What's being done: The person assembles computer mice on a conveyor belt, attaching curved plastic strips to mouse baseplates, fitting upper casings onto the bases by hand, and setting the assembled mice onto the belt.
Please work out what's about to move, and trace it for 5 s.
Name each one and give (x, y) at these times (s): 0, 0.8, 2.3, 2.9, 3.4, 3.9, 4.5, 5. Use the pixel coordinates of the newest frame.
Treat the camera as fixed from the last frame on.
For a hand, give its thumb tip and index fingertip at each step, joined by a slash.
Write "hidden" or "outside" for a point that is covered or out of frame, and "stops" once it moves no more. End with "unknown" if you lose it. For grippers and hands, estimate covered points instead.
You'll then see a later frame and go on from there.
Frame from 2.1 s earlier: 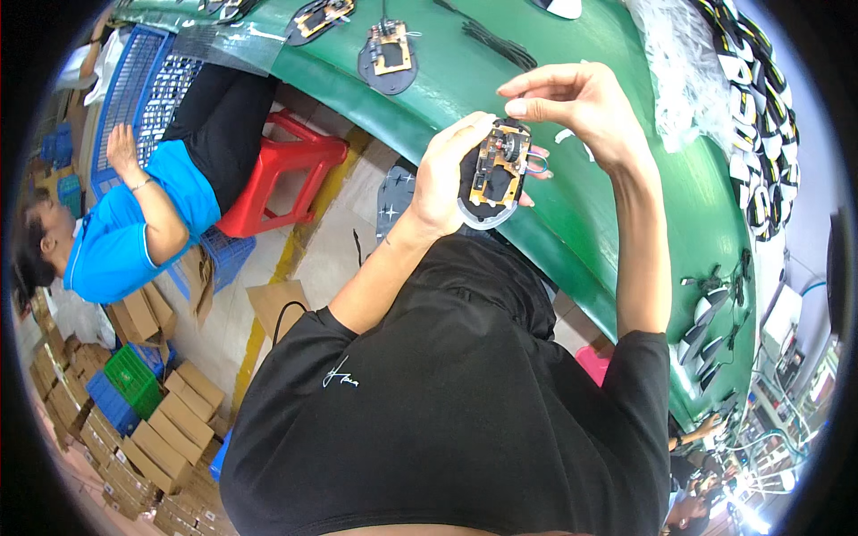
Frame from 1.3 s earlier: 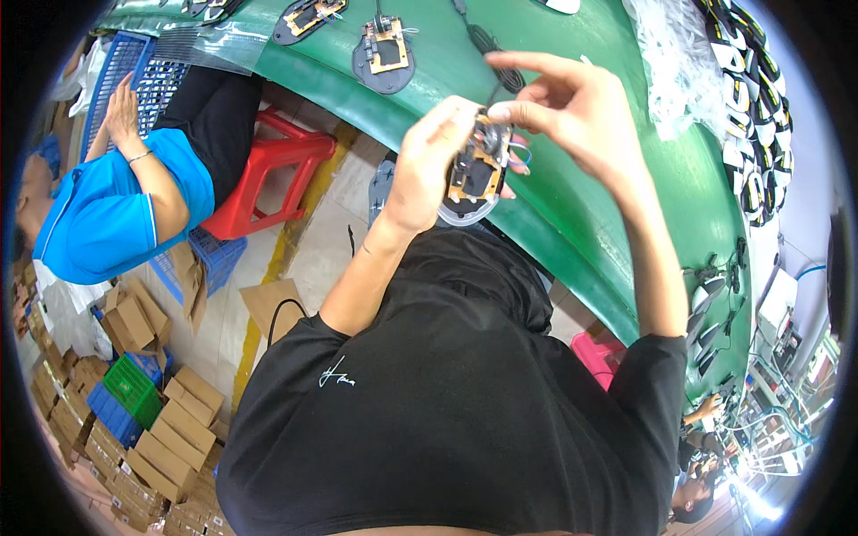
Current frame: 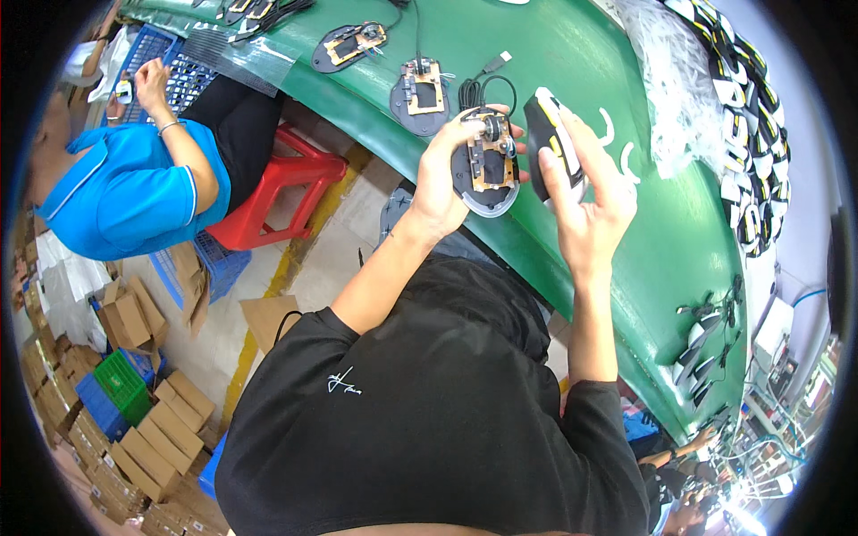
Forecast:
wired mouse base: (487, 161) (526, 204) (672, 321) stops
wired mouse base: (422, 95) (422, 95) (486, 148) (488, 158) (483, 155) (518, 143) (509, 141) (506, 140)
white and black mouse casing: (554, 145) (551, 193) (665, 316) stops
curved translucent plastic strip: hidden hidden hidden hidden (571, 119) (538, 172) (530, 172) (531, 180)
pile of curved plastic strips: (617, 145) (617, 145) (617, 145) (600, 150) (577, 134) stops
left hand: (471, 115)/(505, 109) (516, 181)/(540, 148) (494, 140)/(494, 100) (510, 160)/(498, 113) (476, 152)/(490, 113) (530, 169)/(491, 102) (512, 173)/(489, 96) (516, 185)/(486, 88)
right hand: (546, 158)/(564, 120) (521, 237)/(566, 195) (509, 159)/(523, 158) (580, 157)/(614, 140) (563, 128)/(575, 123) (530, 207)/(533, 194) (530, 184)/(531, 182) (534, 183)/(532, 183)

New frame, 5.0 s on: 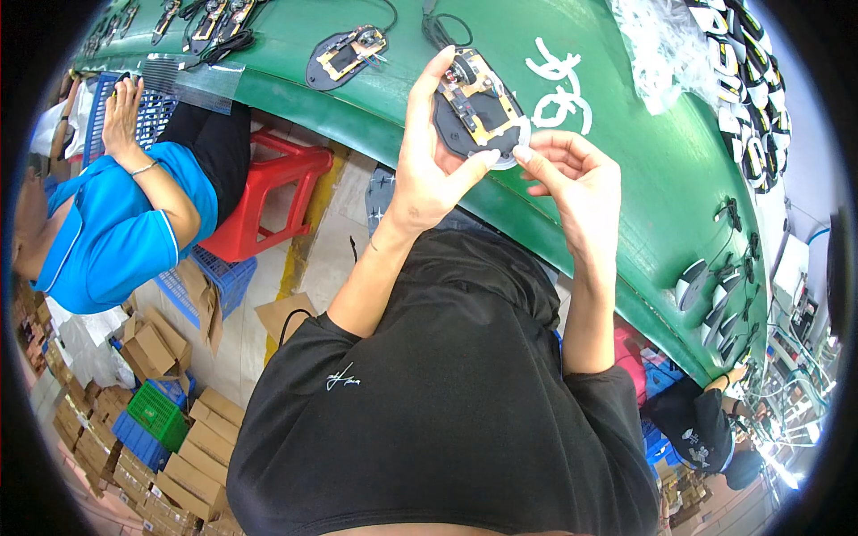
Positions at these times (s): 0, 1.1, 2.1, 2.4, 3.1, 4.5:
wired mouse base: (479, 110) (497, 111) (462, 106) (467, 115) (462, 137) (722, 219)
wired mouse base: (345, 56) (345, 56) (345, 56) (345, 56) (345, 56) (384, 74)
white and black mouse casing: hidden outside (489, 62) (472, 103) (482, 115) (728, 210)
curved translucent plastic strip: (519, 147) (517, 160) (470, 152) hidden hidden hidden
left hand: (502, 156)/(448, 54) (505, 154)/(488, 78) (403, 56)/(469, 52) (456, 76)/(468, 55) (466, 88)/(484, 65) (423, 76)/(407, 47)
right hand: (523, 150)/(521, 149) (527, 146)/(533, 138) (487, 84)/(494, 37) (468, 141)/(477, 88) (480, 153)/(505, 88) (733, 250)/(745, 222)

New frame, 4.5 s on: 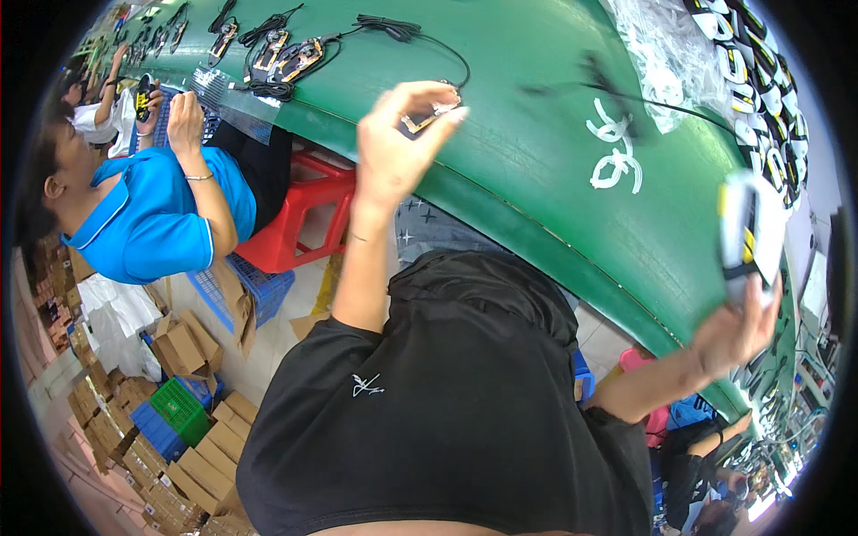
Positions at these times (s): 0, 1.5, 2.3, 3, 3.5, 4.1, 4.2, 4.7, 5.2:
wired mouse base: (745, 248) (709, 293) stops
wired mouse base: (426, 113) (472, 148) (467, 132) (496, 122) (442, 146) (440, 136) (456, 140) (484, 171) (566, 156)
wired mouse base: hidden (298, 83) (298, 83) (298, 83) (298, 83) (298, 83) (298, 83) (298, 83) (323, 74)
white and black mouse casing: (751, 239) (700, 291) stops
white and black mouse casing: outside outside outside outside outside (423, 88) (426, 117) (480, 149) (564, 145)
curved translucent plastic strip: hidden (618, 175) (509, 169) (522, 168) (470, 194) (472, 179) hidden hidden hidden
left hand: (462, 115)/(446, 87) (496, 144)/(487, 109) (489, 120)/(470, 94) (505, 168)/(494, 121) (479, 133)/(464, 96) (399, 92)/(457, 88) (430, 85)/(486, 81) (483, 108)/(513, 86) (369, 83)/(324, 76)
right hand: (755, 279)/(768, 249) (619, 175)/(630, 162) (509, 169)/(522, 146) (527, 158)/(526, 151) (492, 178)/(500, 186) (465, 109)/(469, 67) (463, 145)/(466, 100) (534, 160)/(561, 121) (614, 151)/(598, 138)

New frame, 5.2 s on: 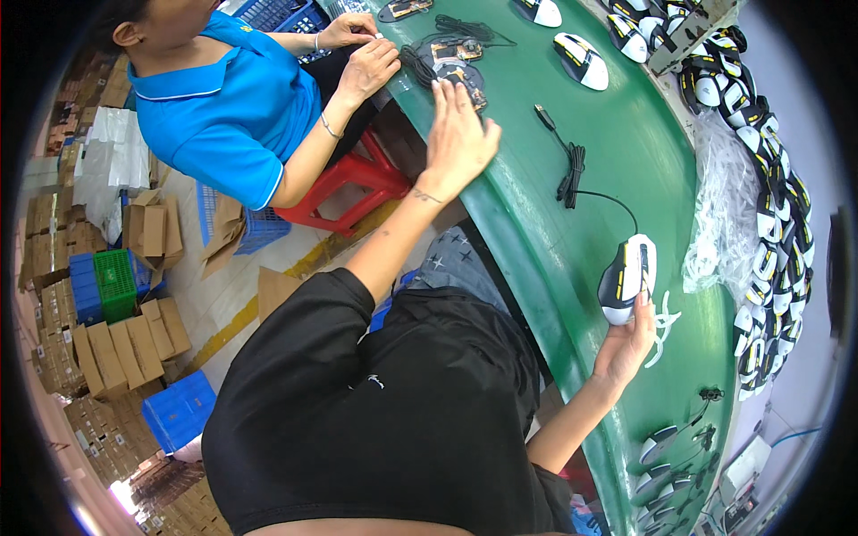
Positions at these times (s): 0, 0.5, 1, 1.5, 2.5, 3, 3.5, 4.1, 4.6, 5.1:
wired mouse base: (619, 285) (624, 289) (586, 271) (576, 286) (722, 465) (659, 422) stops
wired mouse base: (464, 86) (500, 61) (528, 76) (528, 76) (528, 76) (526, 76) (545, 91) (557, 241) (576, 223) (568, 212)
white and black mouse casing: (627, 279) (632, 283) (589, 261) (574, 281) (728, 462) (663, 422) stops
pile of curved plastic strips: (664, 324) (664, 324) (664, 324) (664, 324) (664, 324) (664, 324) (657, 235) (620, 198) (622, 219) (622, 219)
left hand: (489, 120)/(455, 85) (555, 106)/(538, 73) (583, 269)/(594, 247) (577, 279)/(593, 263) (574, 202)/(580, 196) (516, 89)/(524, 54) (554, 103)/(556, 88) (533, 238)/(557, 204) (562, 225)/(575, 191) (562, 239)/(570, 188)
right hand: (646, 296)/(639, 279) (651, 302)/(644, 285) (575, 293)/(602, 273) (558, 312)/(593, 280) (709, 491)/(723, 468) (667, 418)/(671, 422) (618, 220)/(644, 212) (633, 188)/(637, 182) (610, 274)/(617, 265) (602, 276)/(613, 264)

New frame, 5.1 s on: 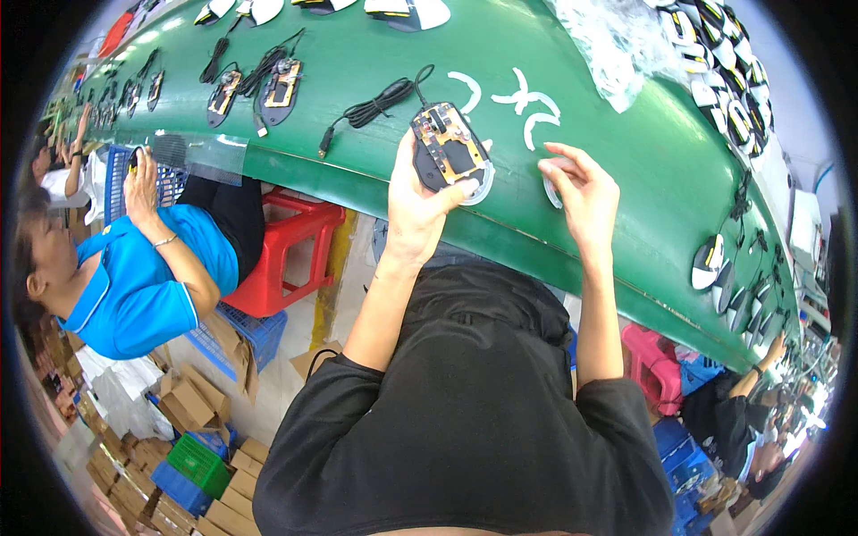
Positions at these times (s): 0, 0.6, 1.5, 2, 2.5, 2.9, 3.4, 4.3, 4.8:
wired mouse base: (450, 151) (444, 161) (436, 158) (435, 159) (402, 169) (387, 159) (416, 154) (446, 164) (704, 226)
wired mouse base: (279, 90) (279, 90) (279, 90) (279, 90) (279, 90) (279, 90) (279, 90) (279, 90) (309, 84)
white and black mouse casing: (708, 261) (708, 261) (713, 263) (702, 254) (688, 271) (688, 271) (688, 271) (688, 271) hidden
white and black mouse casing: (408, 11) (408, 11) (408, 11) (408, 11) (409, 14) (457, 20) (438, 140) (448, 154) (707, 219)
curved translucent plastic strip: (550, 190) (551, 159) stops
left hand: (472, 174)/(445, 118) (460, 205)/(427, 130) (460, 201)/(438, 131) (453, 191)/(442, 136) (426, 161)/(412, 134) (408, 152)/(401, 122) (426, 135)/(438, 108) (396, 125)/(430, 111) (325, 88)/(295, 77)
right hand: (547, 169)/(551, 148) (678, 237)/(698, 242) (718, 253)/(715, 257) (696, 256)/(716, 254) (428, 19)/outside (443, 21)/outside (434, 173)/(441, 111) (486, 182)/(483, 138) (695, 237)/(719, 225)

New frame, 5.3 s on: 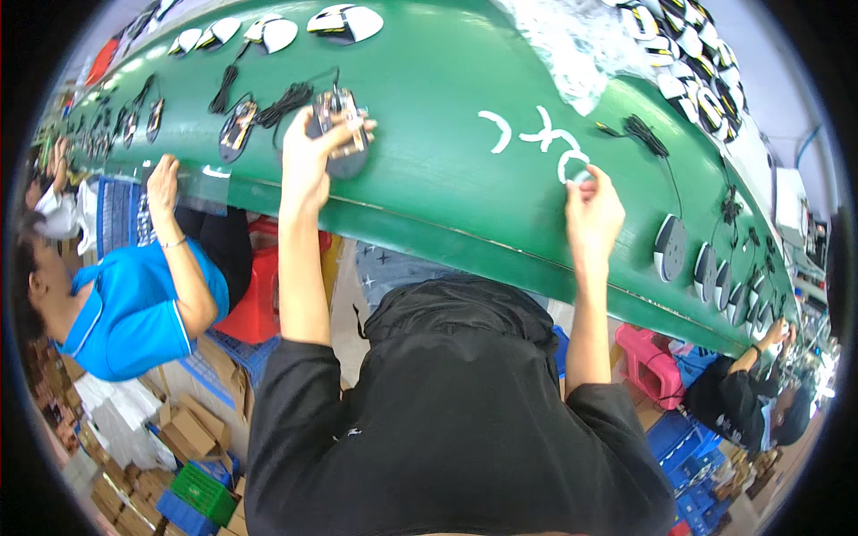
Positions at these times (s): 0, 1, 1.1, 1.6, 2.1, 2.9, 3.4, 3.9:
wired mouse base: (341, 131) (397, 175) (402, 176) (411, 175) (409, 167) (384, 180) (359, 218) (352, 223)
curved translucent plastic strip: (564, 166) (460, 212) (463, 212) (454, 216) (437, 197) (326, 230) (266, 273) (249, 283)
left hand: (358, 122)/(345, 109) (420, 188)/(375, 145) (421, 187)/(374, 144) (426, 189)/(366, 138) (438, 206)/(365, 134) (393, 176)/(386, 134) (358, 179)/(380, 165) (349, 181)/(381, 179)
right hand: (567, 183)/(589, 170) (431, 231)/(435, 189) (436, 219)/(441, 184) (446, 211)/(455, 190) (453, 192)/(452, 185) (433, 200)/(439, 202) (369, 148)/(370, 131) (388, 156)/(384, 146)

